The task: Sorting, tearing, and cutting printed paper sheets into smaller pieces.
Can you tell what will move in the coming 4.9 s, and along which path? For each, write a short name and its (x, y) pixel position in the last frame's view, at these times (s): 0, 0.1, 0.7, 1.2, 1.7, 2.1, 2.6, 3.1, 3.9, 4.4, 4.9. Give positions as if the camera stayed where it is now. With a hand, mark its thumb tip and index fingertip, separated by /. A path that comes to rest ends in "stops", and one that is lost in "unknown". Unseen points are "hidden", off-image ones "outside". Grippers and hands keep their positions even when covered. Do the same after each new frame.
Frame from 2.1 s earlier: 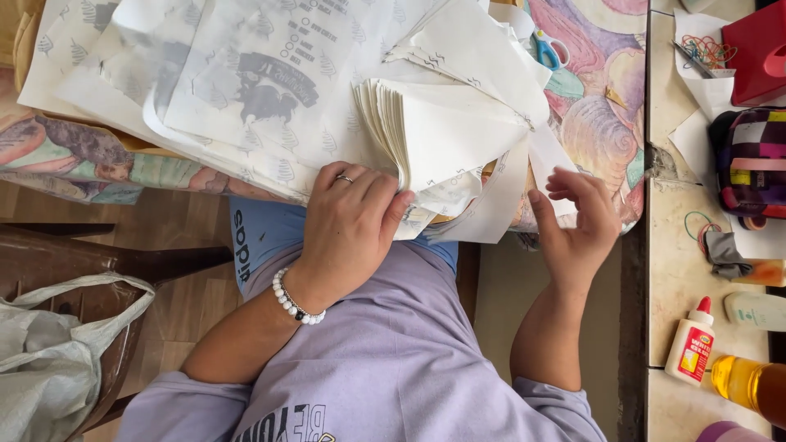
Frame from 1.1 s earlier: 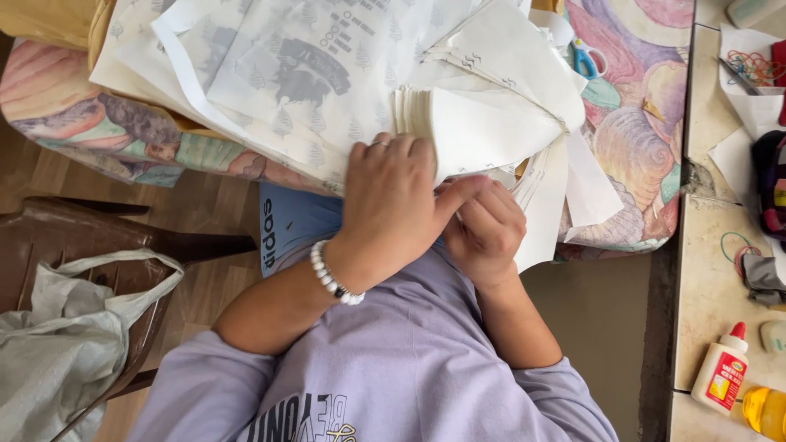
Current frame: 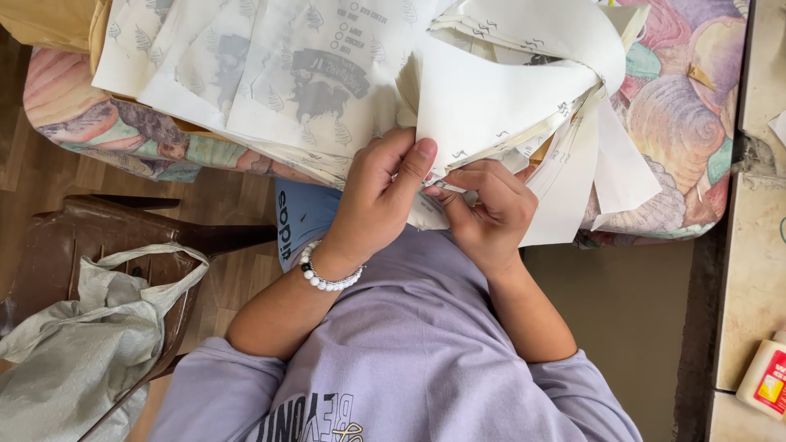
stack of printed paper sheets: (399, 104) (398, 106) (393, 110) (397, 112) (400, 105) (395, 95) (377, 96) (373, 83) (337, 63) (351, 41) (335, 56)
left hand: (432, 141)/(427, 174) (428, 137)/(428, 168) (427, 135)/(426, 170) (416, 133)/(413, 175) (425, 143)/(414, 185) (484, 221)/(435, 210) (428, 224)/(432, 220) (457, 229)/(420, 147) (421, 145)/(400, 155) (405, 180)/(357, 93) (348, 174)/(351, 171)
right hand: (435, 177)/(447, 179) (432, 177)/(445, 177) (428, 178)/(438, 180) (425, 182)/(431, 183) (434, 180)/(443, 177) (504, 209)/(551, 146) (523, 192)/(528, 199) (522, 167)/(515, 133) (514, 154)/outside (451, 130)/(411, 107) (438, 131)/(431, 114)

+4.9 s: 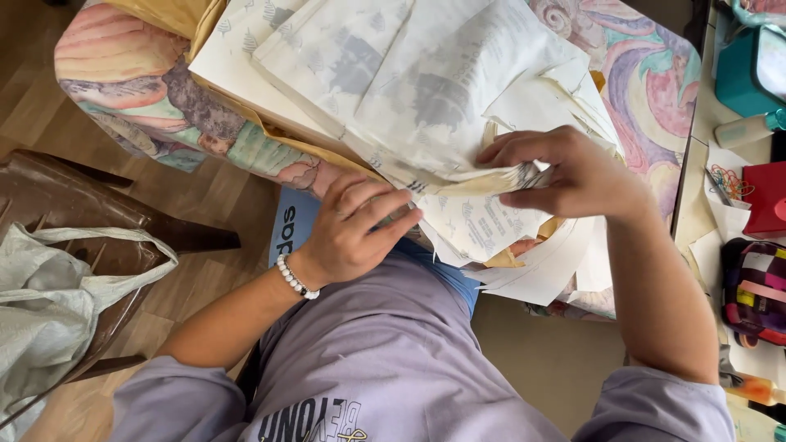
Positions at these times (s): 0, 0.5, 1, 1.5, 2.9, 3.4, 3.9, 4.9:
stack of printed paper sheets: (436, 117) (442, 102) (451, 93) (476, 73) (419, 87) (424, 120) (422, 122) (425, 110)
left hand: (414, 214)/(420, 213) (431, 195)/(420, 184) (448, 176)/(419, 83) (470, 132)/(432, 115) (501, 199)/(506, 160) (464, 219)/(446, 254) (457, 225)/(442, 260) (455, 226)/(451, 237)
right hand: (502, 199)/(501, 184) (534, 176)/(530, 151) (557, 158)/(547, 130) (567, 160)/(567, 120) (493, 144)/(501, 163) (439, 194)/(446, 208) (425, 207)/(435, 215) (435, 196)/(447, 209)

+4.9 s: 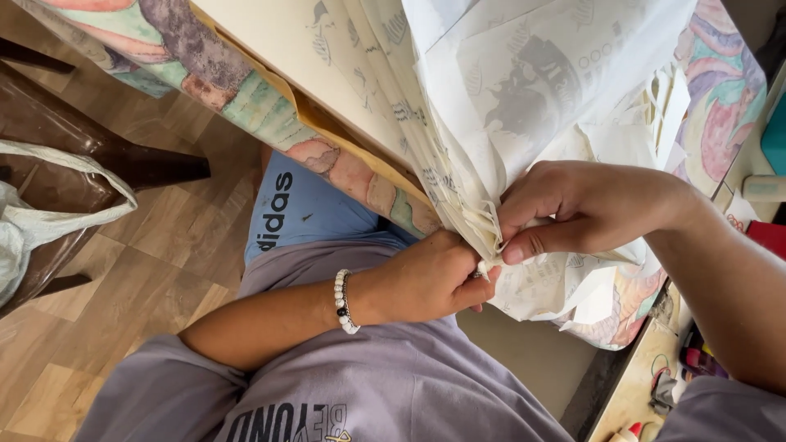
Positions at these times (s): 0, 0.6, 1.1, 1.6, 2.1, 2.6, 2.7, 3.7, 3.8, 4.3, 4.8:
stack of printed paper sheets: (504, 129) (547, 136) (556, 126) (559, 124) (554, 121) (539, 129) (540, 138) (565, 142) (595, 137) (599, 126) (643, 142)
left hand: (498, 276)/(487, 281) (503, 317)/(530, 222) (523, 249)/(511, 222) (557, 199)/(517, 180) (524, 180)/(511, 179) (485, 248)/(496, 255) (482, 250)/(486, 258) (565, 235)/(575, 223) (584, 231)/(589, 217) (562, 131)/(574, 123) (608, 176)/(649, 152)
right hand: (502, 261)/(509, 276) (516, 269)/(516, 254) (524, 268)/(566, 246) (546, 196)/(560, 192) (544, 192)/(536, 174) (465, 298)/(499, 288) (482, 347)/(517, 300) (621, 258)/(642, 241) (641, 258)/(664, 235) (628, 216)/(721, 167) (694, 219)/(685, 206)

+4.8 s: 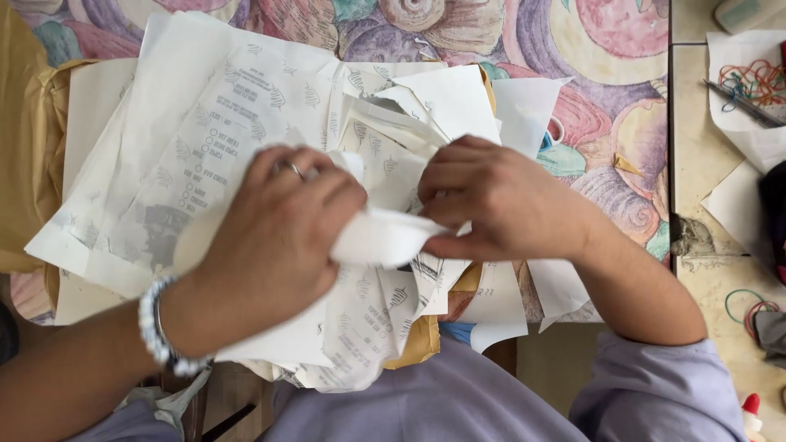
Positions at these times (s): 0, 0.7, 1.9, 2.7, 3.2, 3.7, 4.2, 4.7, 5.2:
stack of printed paper sheets: (319, 221) (296, 213) (299, 200) (325, 222) (316, 230) (323, 233) (306, 204) (326, 209) (316, 223)
left hand: (341, 245)/(360, 205) (451, 246)/(396, 228) (440, 230)/(397, 242) (409, 186)/(399, 210) (408, 230)/(406, 215) (437, 240)/(419, 223) (413, 318)/(464, 165) (406, 357)/(455, 255) (340, 315)/(336, 208)
right hand: (416, 245)/(429, 223) (400, 206)/(396, 198) (460, 245)/(499, 196) (478, 225)/(520, 212) (423, 249)/(439, 241) (440, 272)/(444, 252) (426, 266)/(475, 237) (507, 270)/(532, 235) (459, 289)/(463, 277)

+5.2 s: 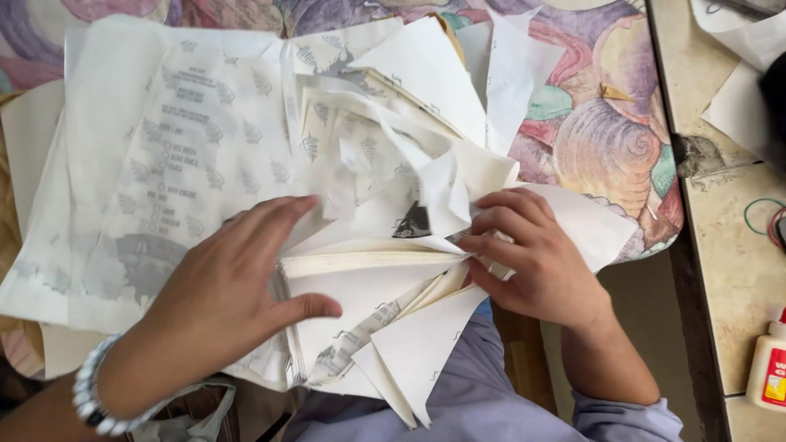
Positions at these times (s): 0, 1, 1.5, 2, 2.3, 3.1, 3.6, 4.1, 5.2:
stack of printed paper sheets: (301, 221) (297, 250) (277, 253) (287, 252) stops
single printed paper sheet: hidden (211, 235) (184, 227) (139, 227) (172, 121) (174, 226) (327, 12) (296, 79) outside
left hand: (341, 309)/(315, 200) (310, 389)/(284, 304) (190, 325)/(148, 254) (68, 308)/(80, 308) (1, 270)/outside outside outside (185, 54)/(154, 45) unknown
right hand: (461, 259)/(463, 245) (466, 387)/(452, 337) (312, 314)/(212, 308) (262, 267)/(169, 256) (171, 114)/(161, 89) (106, 213)/(29, 147) outside (294, 60)/outside outside

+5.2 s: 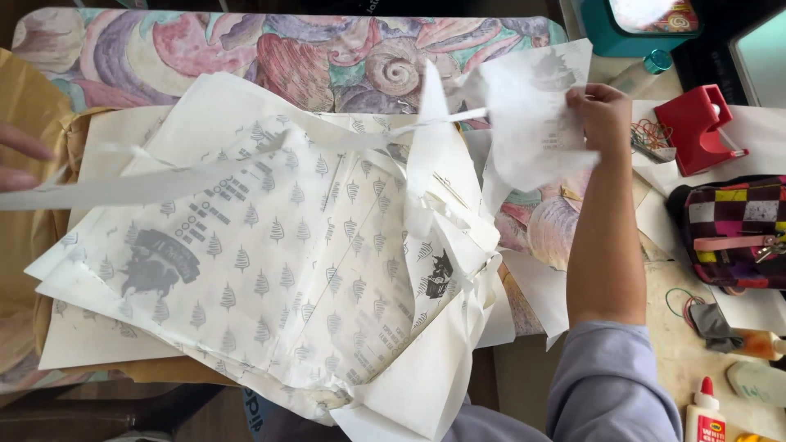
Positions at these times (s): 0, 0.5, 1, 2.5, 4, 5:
single printed paper sheet: (534, 117) (564, 86) (725, 98) (636, 77) (579, 89) (547, 158)
right hand: (567, 91)/(571, 90) (669, 48)/(694, 31) outside (755, 40)/(745, 65) (561, 179)/(577, 7) (502, 150)/(493, 78)

